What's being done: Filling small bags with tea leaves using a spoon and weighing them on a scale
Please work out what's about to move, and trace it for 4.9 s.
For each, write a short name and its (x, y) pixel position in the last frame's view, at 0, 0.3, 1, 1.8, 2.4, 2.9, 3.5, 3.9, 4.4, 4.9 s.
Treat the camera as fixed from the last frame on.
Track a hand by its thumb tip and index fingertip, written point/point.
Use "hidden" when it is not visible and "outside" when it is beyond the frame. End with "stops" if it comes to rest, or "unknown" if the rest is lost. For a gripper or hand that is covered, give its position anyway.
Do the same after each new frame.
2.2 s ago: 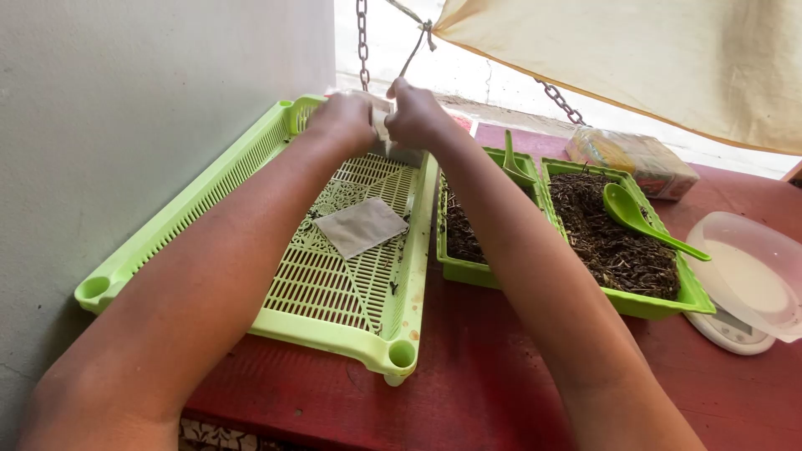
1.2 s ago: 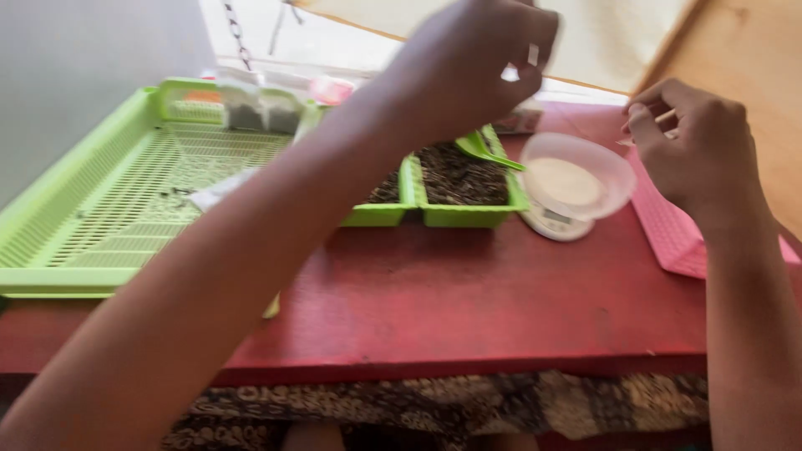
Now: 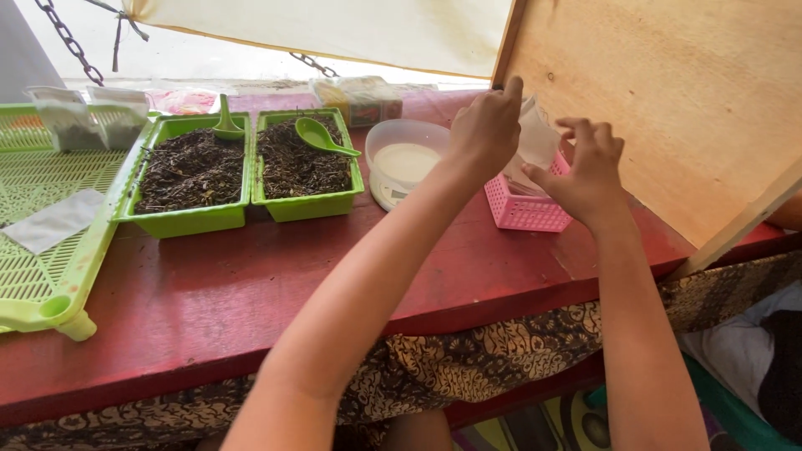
empty white drawstring tea bag: (534, 140) (457, 88) (251, 106) (289, 141) (280, 155) (288, 156) (278, 150) (273, 152) (285, 158) (283, 158)
left hand: (504, 120)/(512, 100) (428, 92)/(419, 67) (284, 127)/(267, 133) (292, 143)/(286, 123) (289, 174)/(278, 131) (286, 157)/(272, 136) (285, 148)/(270, 151) (273, 147)/(260, 158) (311, 184)/(285, 124) (300, 172)/(278, 127)
right hand: (526, 172)/(556, 126) (499, 115)/(525, 75) (268, 131)/(288, 107) (313, 142)/(305, 133) (290, 142)/(303, 132) (313, 141)/(312, 133) (299, 149)/(299, 137) (289, 159)/(289, 139) (290, 162)/(281, 140) (286, 157)/(285, 141)

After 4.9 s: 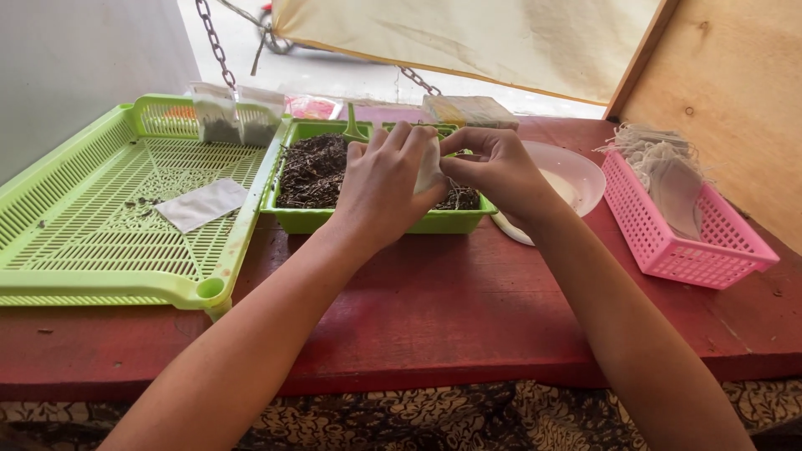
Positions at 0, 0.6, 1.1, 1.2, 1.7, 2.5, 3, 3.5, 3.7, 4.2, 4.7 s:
empty white drawstring tea bag: (429, 167) (431, 167) (427, 165) (426, 167) (399, 151) (423, 166) (430, 168) (431, 172) (431, 173) (429, 170) (426, 154)
left hand: (444, 182)/(430, 134) (452, 190)/(426, 147) (441, 181)/(422, 143) (438, 182)/(421, 143) (422, 170)/(386, 123) (441, 187)/(429, 134) (459, 190)/(435, 130) (435, 154)/(434, 133) (436, 141)/(429, 145) (434, 132)/(441, 124) (457, 161)/(434, 109)
right hand: (433, 165)/(433, 149) (439, 163)/(434, 149) (443, 155)/(442, 143) (448, 158)/(446, 144) (481, 133)/(483, 127) (436, 143)/(429, 144) (441, 153)/(453, 142) (442, 161)/(448, 144) (448, 155)/(452, 141) (445, 150)/(440, 143) (439, 154)/(434, 139)

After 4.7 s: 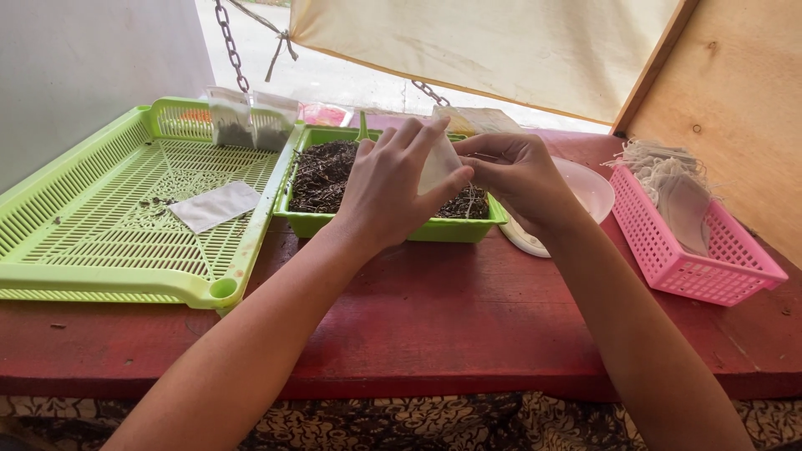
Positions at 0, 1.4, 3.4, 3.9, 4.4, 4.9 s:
left hand: (472, 171)/(449, 119) (466, 180)/(460, 134) unknown
right hand: (452, 164)/(448, 149) (463, 159)/(466, 154) (473, 163)/(471, 148) stops

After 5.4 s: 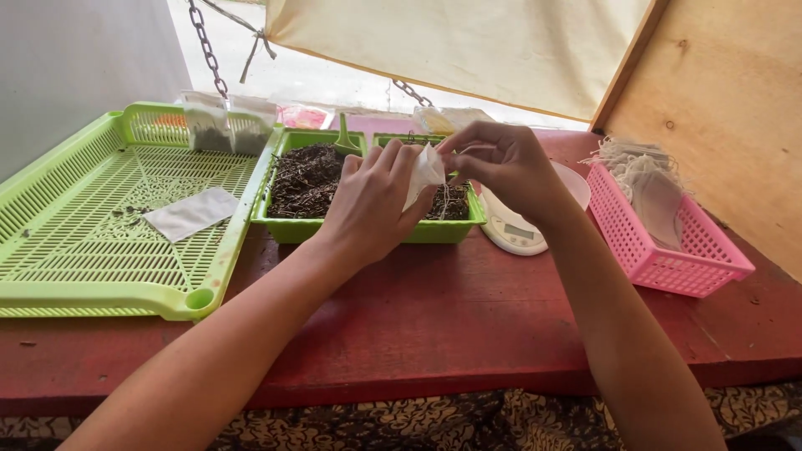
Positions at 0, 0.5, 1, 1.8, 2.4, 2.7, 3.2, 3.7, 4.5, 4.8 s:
empty white drawstring tea bag: (424, 175) (396, 152) (393, 164) (397, 177) (398, 171) (397, 172) (397, 172) (395, 170) (386, 162) (384, 162)
green plastic spoon: hidden (441, 165) (442, 155) (443, 173) (460, 161) (447, 185) (449, 192) (447, 188) stops
left hand: (433, 193)/(418, 156) (389, 165)/(394, 117) (407, 170)/(389, 138) (416, 189)/(397, 161) (416, 180)/(396, 156) (416, 183)/(396, 148) (414, 181)/(393, 149) (415, 179)/(390, 161) (403, 167)/(382, 157) (400, 166)/(382, 164)
right hand: (450, 165)/(442, 151) (464, 175)/(466, 165) (463, 150)/(464, 147) (457, 161)/(454, 162) (482, 143)/(484, 135) (456, 176)/(455, 155) (453, 195)/(463, 187) (456, 195)/(450, 189) (454, 196)/(443, 184) (455, 191)/(445, 177)

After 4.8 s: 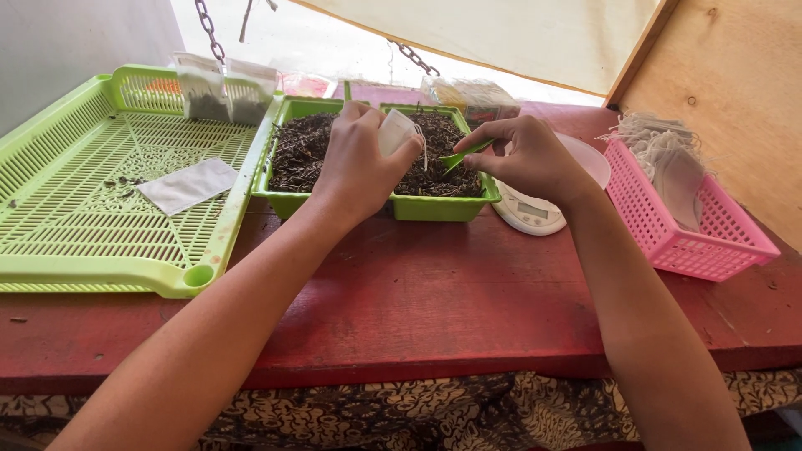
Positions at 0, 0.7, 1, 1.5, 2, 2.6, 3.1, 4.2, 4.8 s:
empty white drawstring tea bag: (396, 133) (411, 146) (409, 145) (401, 139) stops
green plastic spoon: (460, 157) (477, 146) (476, 145) (463, 151) (456, 162) (461, 153) (481, 129) (455, 148) (459, 146)
left hand: (414, 137)/(393, 135) (423, 160)/(407, 130) (428, 160)/(407, 128) (417, 148)/(399, 125) (413, 145)/(391, 129) stops
right hand: (470, 167)/(459, 151) (490, 143)/(475, 134) (495, 138)/(479, 132) (476, 144)/(471, 143) (467, 158)/(457, 155) (484, 142)/(470, 137) (501, 126)/(487, 119) (468, 134)/(460, 140) (474, 136)/(473, 118)

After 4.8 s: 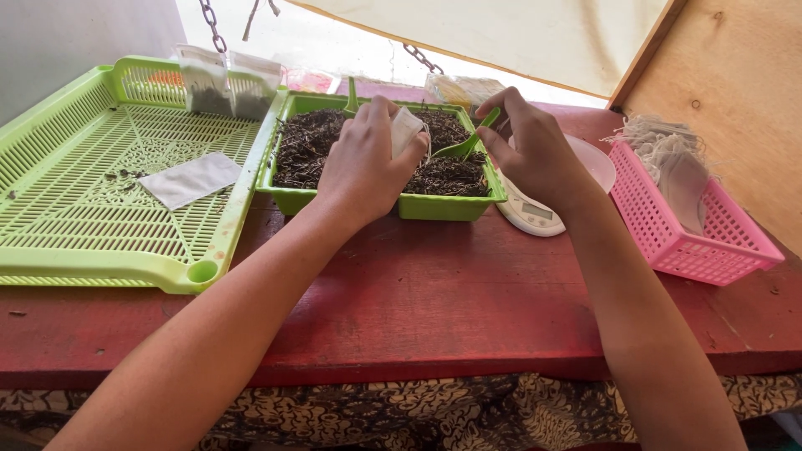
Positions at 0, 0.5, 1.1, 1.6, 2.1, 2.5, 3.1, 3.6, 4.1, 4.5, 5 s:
empty white drawstring tea bag: (406, 132) (406, 132) (407, 132) (408, 133) (407, 133) (408, 135) (408, 134) (407, 134) (414, 143) (418, 149) (420, 150)
green plastic spoon: (466, 145) (476, 123) (466, 151) (468, 156) (464, 156) (460, 156) (459, 156) (465, 149) (477, 142) (483, 134) (481, 135)
left hand: (422, 138)/(398, 122) (424, 135)/(398, 124) (422, 137)/(399, 120) (422, 138)/(399, 121) (422, 139)/(399, 123) (421, 139)/(399, 130) (420, 139)/(398, 130) (422, 138)/(398, 131) (429, 154)/(406, 133) (439, 164)/(415, 137) (441, 168)/(418, 140)
right hand: (481, 135)/(481, 117) (493, 116)/(492, 104) (464, 132)/(469, 132) (476, 113)/(479, 132) (477, 120)/(474, 136) (474, 128)/(472, 142) (486, 126)/(475, 135) (501, 122)/(487, 129) (522, 118)/(503, 125) (533, 103)/(520, 117) (526, 102)/(514, 116)

